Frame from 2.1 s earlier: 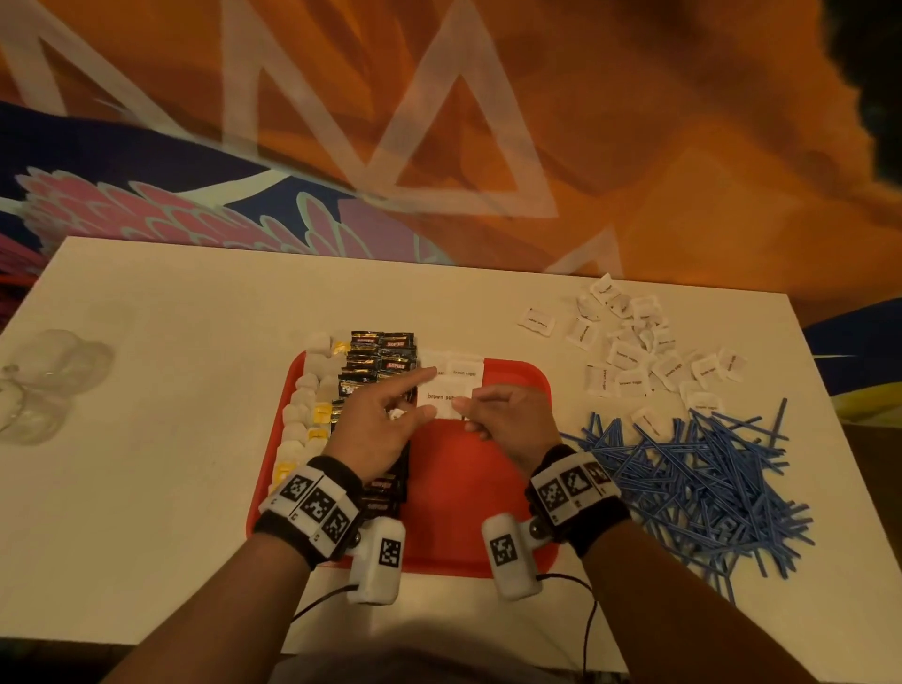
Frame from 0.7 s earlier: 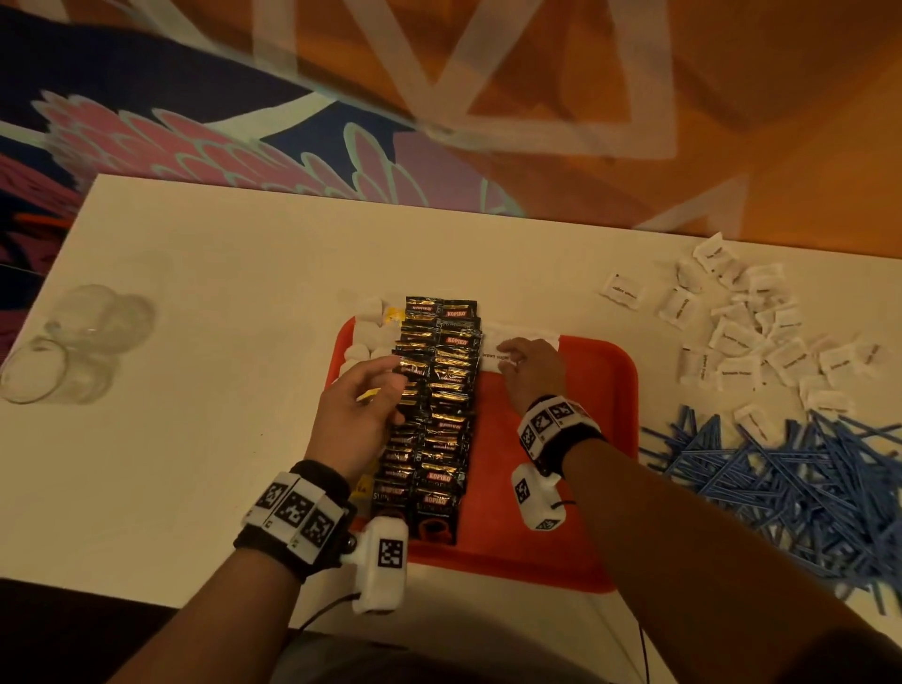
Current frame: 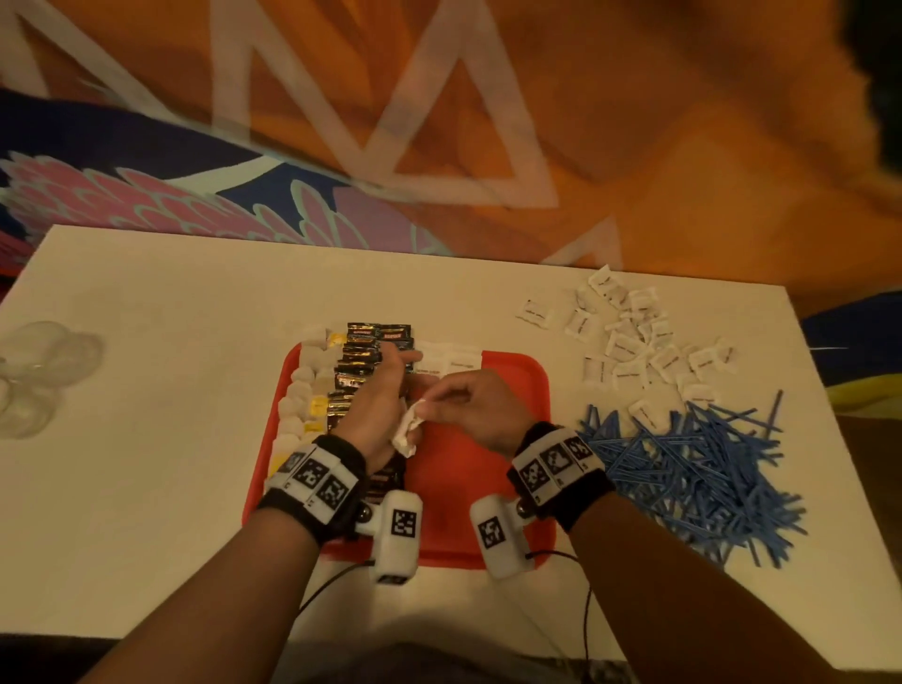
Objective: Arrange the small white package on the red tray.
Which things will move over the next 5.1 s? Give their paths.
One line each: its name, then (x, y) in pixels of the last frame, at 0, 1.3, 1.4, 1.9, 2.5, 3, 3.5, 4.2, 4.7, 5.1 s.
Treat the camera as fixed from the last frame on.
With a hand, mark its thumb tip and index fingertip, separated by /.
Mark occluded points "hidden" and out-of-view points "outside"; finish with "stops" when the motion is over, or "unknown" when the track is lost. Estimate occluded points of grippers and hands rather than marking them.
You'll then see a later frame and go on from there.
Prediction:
small white sugar packet: (414, 417) (554, 422) (555, 417) (509, 400) (449, 393) (461, 378) (454, 373) (464, 370) stops
small white sugar packet: hidden hidden hidden hidden hidden hidden hidden (382, 412) (472, 403) (484, 401)
left hand: (389, 339)/(428, 355) (537, 429)/(553, 408) (534, 421)/(545, 403) (490, 397)/(500, 370) (426, 404)/(441, 370) (360, 401)/(368, 366) (353, 393)/(364, 372) (346, 346)/(400, 361) (455, 405)/(454, 401) (457, 397)/(450, 393)
right hand: (417, 409)/(418, 408) (577, 420)/(577, 405) (567, 421)/(571, 399) (527, 407)/(531, 378) (457, 400)/(465, 395) (467, 375)/(476, 373) (454, 376)/(448, 368) (377, 437)/(388, 413) (468, 396)/(475, 391) (496, 406)/(502, 397)

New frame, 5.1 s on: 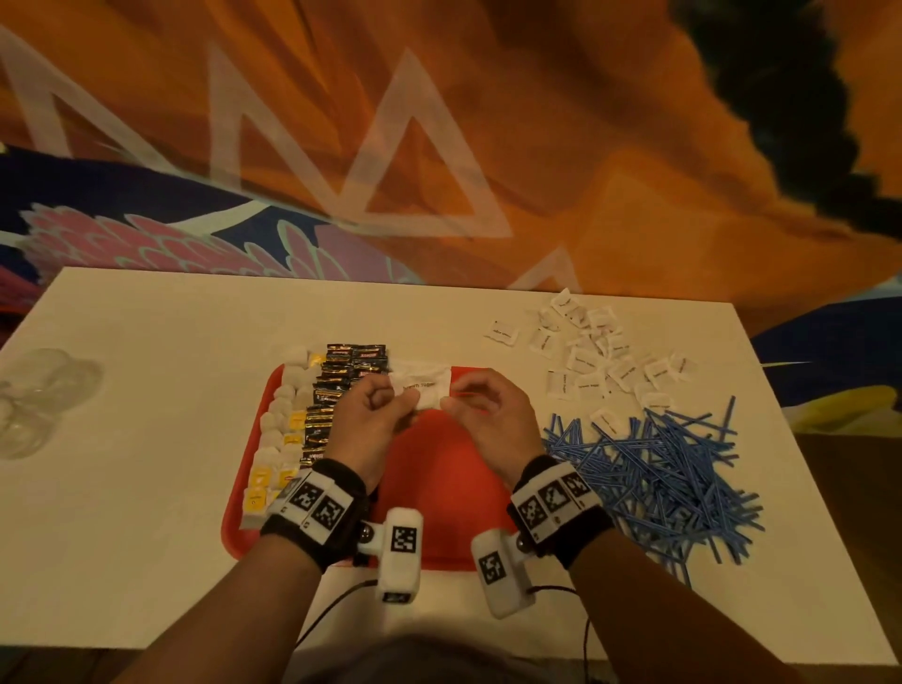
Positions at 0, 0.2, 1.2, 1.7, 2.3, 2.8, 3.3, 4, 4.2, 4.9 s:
small white sugar packet: (426, 388) (428, 397) (398, 397) stops
bunch of white sugar packets: (579, 368) (579, 368) (579, 368) (579, 368) (579, 368) (579, 368) (579, 368) (590, 383) (588, 386) (572, 406)
left hand: (413, 396)/(406, 391) (418, 391)/(405, 389) (367, 395)/(371, 369) (290, 406)/(296, 391) (277, 414)/(285, 401) (396, 384)/(404, 372) (546, 368)/(534, 331) (571, 396)/(580, 382) (574, 396)/(574, 387) (570, 407)/(590, 392)
right hand: (446, 400)/(451, 392) (434, 403)/(428, 384) (408, 403)/(418, 398) (410, 392)/(418, 392) (398, 396)/(391, 393) (476, 409)/(473, 410) (614, 481)/(611, 475) (630, 495)/(625, 485) (627, 484)/(625, 479) (547, 424)/(543, 383)

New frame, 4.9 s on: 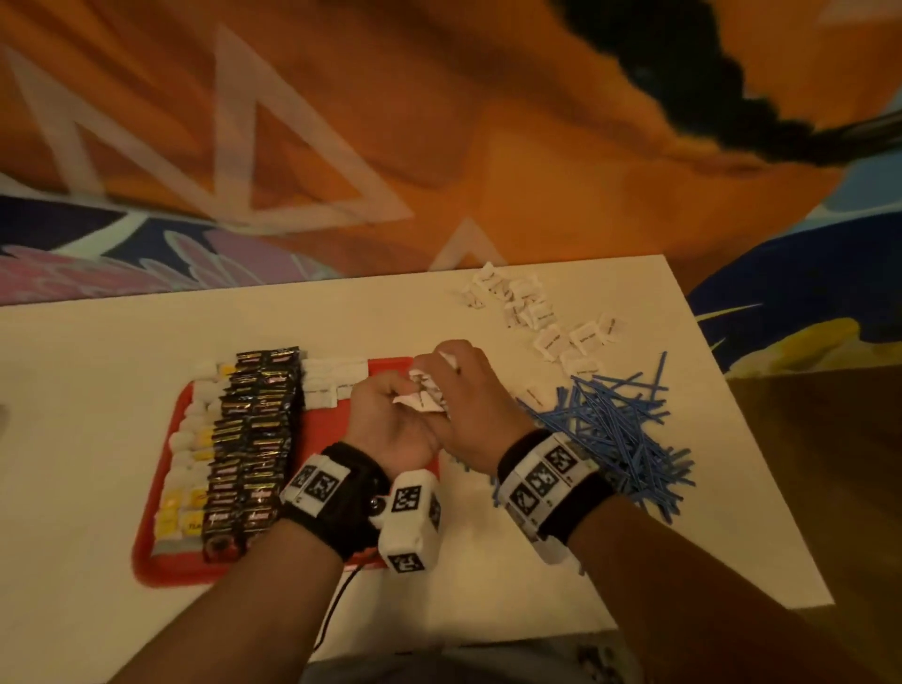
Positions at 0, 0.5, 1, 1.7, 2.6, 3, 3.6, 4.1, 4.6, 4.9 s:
bunch of white sugar packets: (426, 391) (298, 450) (186, 454) (119, 472) (169, 442) (186, 458) (163, 471) (149, 480) (187, 446) (198, 457)
small white sugar packet: hidden hidden hidden (218, 383) (248, 411) (341, 406) (347, 389) stops
small white sugar packet: hidden hidden hidden hidden hidden hidden hidden hidden (237, 428) (262, 416)
left hand: (427, 391)/(455, 372) (277, 379)/(353, 379) (213, 366)/(283, 380) (175, 404)/(221, 394) (222, 388)/(232, 403) (225, 415)/(233, 425) (198, 439)/(209, 447) (181, 443)/(196, 451) (227, 394)/(253, 406) (251, 401)/(268, 402)
right hand: (416, 411)/(410, 368) (323, 468)/(303, 414) (233, 455)/(228, 415) (210, 397)/(217, 381) (262, 418)/(280, 408) (353, 409)/(361, 403) (357, 392)/(367, 392) (340, 397)/(337, 384) (224, 442)/(236, 426) (270, 419)/(264, 421)

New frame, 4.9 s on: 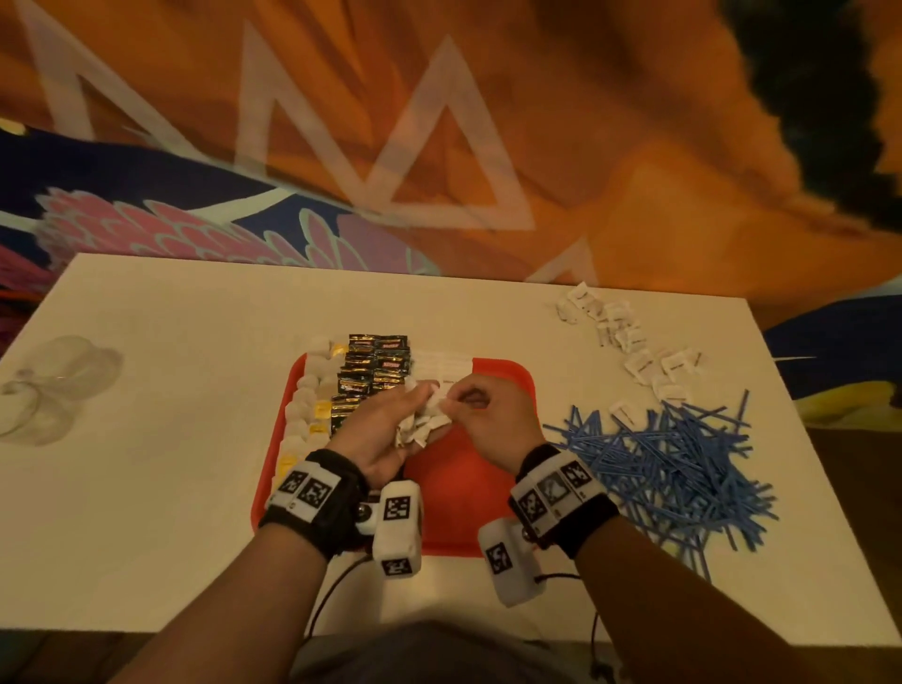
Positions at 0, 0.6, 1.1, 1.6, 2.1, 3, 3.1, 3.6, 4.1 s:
bunch of white sugar packets: (414, 429) (416, 439) (434, 441) (431, 447) (403, 441) (302, 451) (301, 450) (317, 450) (384, 424)
small white sugar packet: (438, 399) (483, 384) (470, 408) (468, 416) (431, 412) (427, 390) (428, 391) (425, 386) (425, 377)
left hand: (430, 384)/(442, 386) (433, 407)/(437, 396) (463, 409)/(465, 406) (449, 394)/(455, 406) (408, 392)/(414, 400) (306, 408)/(320, 417) (306, 408)/(320, 415) (323, 408)/(333, 420) (390, 385)/(406, 386)
right hand: (441, 402)/(446, 404) (501, 387)/(505, 392) (470, 408)/(472, 398) (487, 391)/(486, 387) (440, 418)/(448, 414) (435, 390)/(444, 395) (437, 392)/(447, 396) (430, 390)/(426, 377) (394, 425)/(396, 407)

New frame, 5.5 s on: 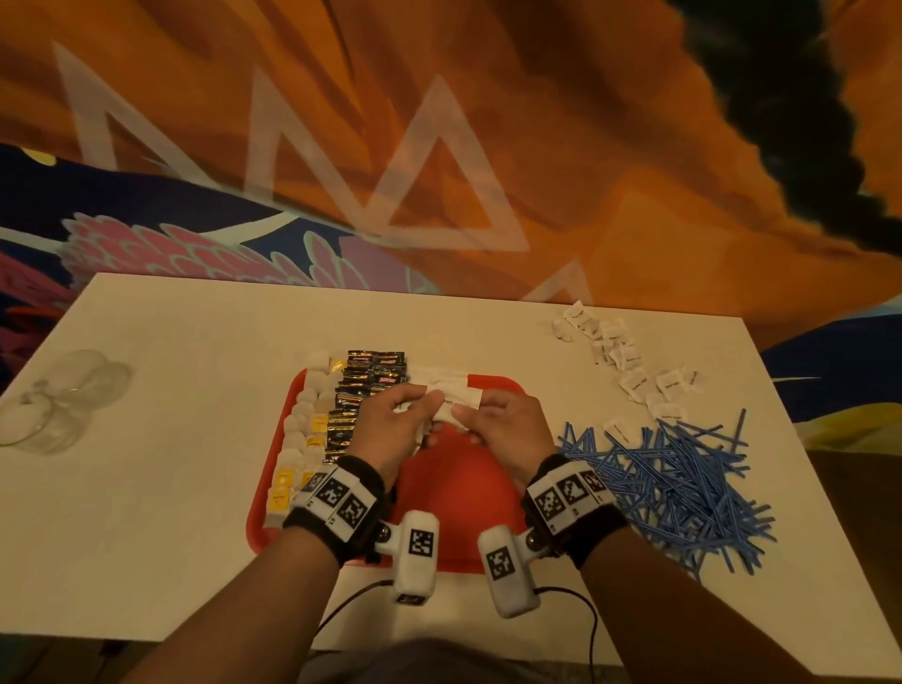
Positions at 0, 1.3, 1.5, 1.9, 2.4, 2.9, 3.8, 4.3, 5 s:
bunch of white sugar packets: (421, 433) (388, 400) (389, 405) (361, 417) (342, 425) (340, 431) (396, 446) (409, 462) (432, 464)
small white sugar packet: (452, 403) (432, 391) (428, 400) (452, 401) (451, 404) (446, 405) (446, 396) stops
small white sugar packet: hidden hidden hidden hidden hidden hidden (409, 416) (440, 410) (466, 438)
left hand: (438, 393)/(439, 398) (411, 401)/(424, 378) (409, 408)/(424, 386) (378, 417)/(390, 398) (361, 424)/(373, 404) (355, 431)/(368, 411) (399, 398)/(418, 406) (430, 425)/(433, 417) (460, 420)/(461, 415)
right hand: (452, 408)/(458, 403) (447, 397)/(454, 379) (438, 413)/(441, 413) (459, 406)/(462, 407) (457, 410)/(469, 412) (447, 409)/(442, 397) (408, 424)/(408, 418) (455, 402)/(452, 409) (470, 413)/(471, 420)

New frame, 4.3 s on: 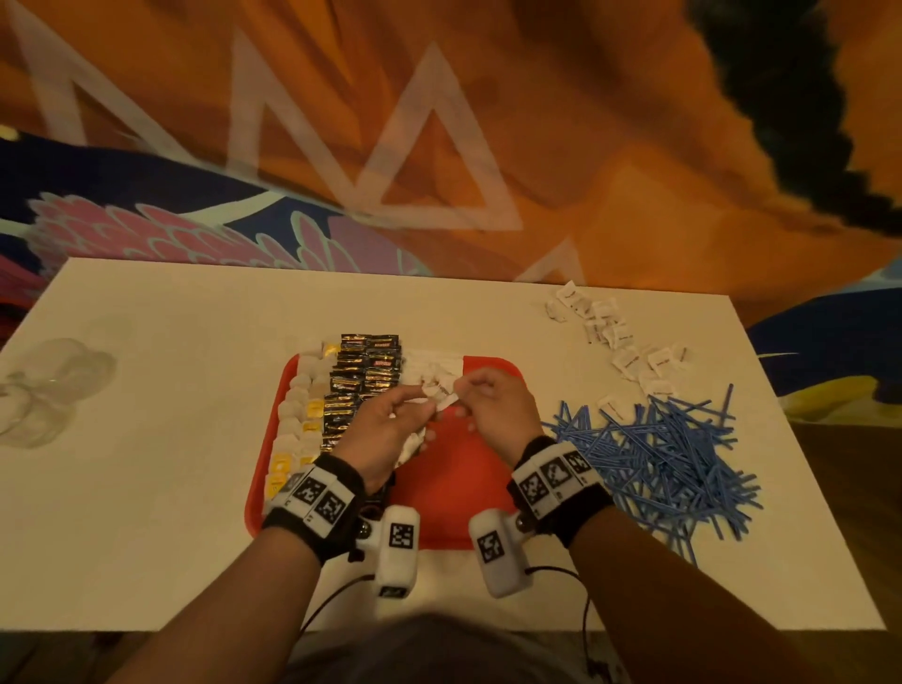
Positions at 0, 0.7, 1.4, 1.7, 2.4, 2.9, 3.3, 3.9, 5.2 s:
bunch of white sugar packets: (411, 443) (435, 444) (416, 441) (402, 441) (315, 455) (288, 451) (297, 457) (403, 441) (419, 447)
small white sugar packet: (441, 391) (468, 417) (445, 404) (433, 404) (421, 398) (419, 397) (419, 396) (413, 380) hidden
left hand: (432, 406)/(434, 398) (462, 399)/(463, 395) (427, 386)/(431, 397) (416, 385)/(419, 397) (319, 404)/(331, 411) (292, 409)/(304, 413) (300, 408)/(314, 416) (373, 365)/(426, 398) (420, 387)/(424, 394)
right hand: (456, 382)/(454, 389) (472, 393)/(474, 399) (460, 391)/(459, 407) (445, 392)/(439, 400) (430, 396)/(439, 394) (426, 397)/(438, 400) (421, 400)/(416, 388) (395, 416)/(400, 421) (441, 422)/(446, 410)

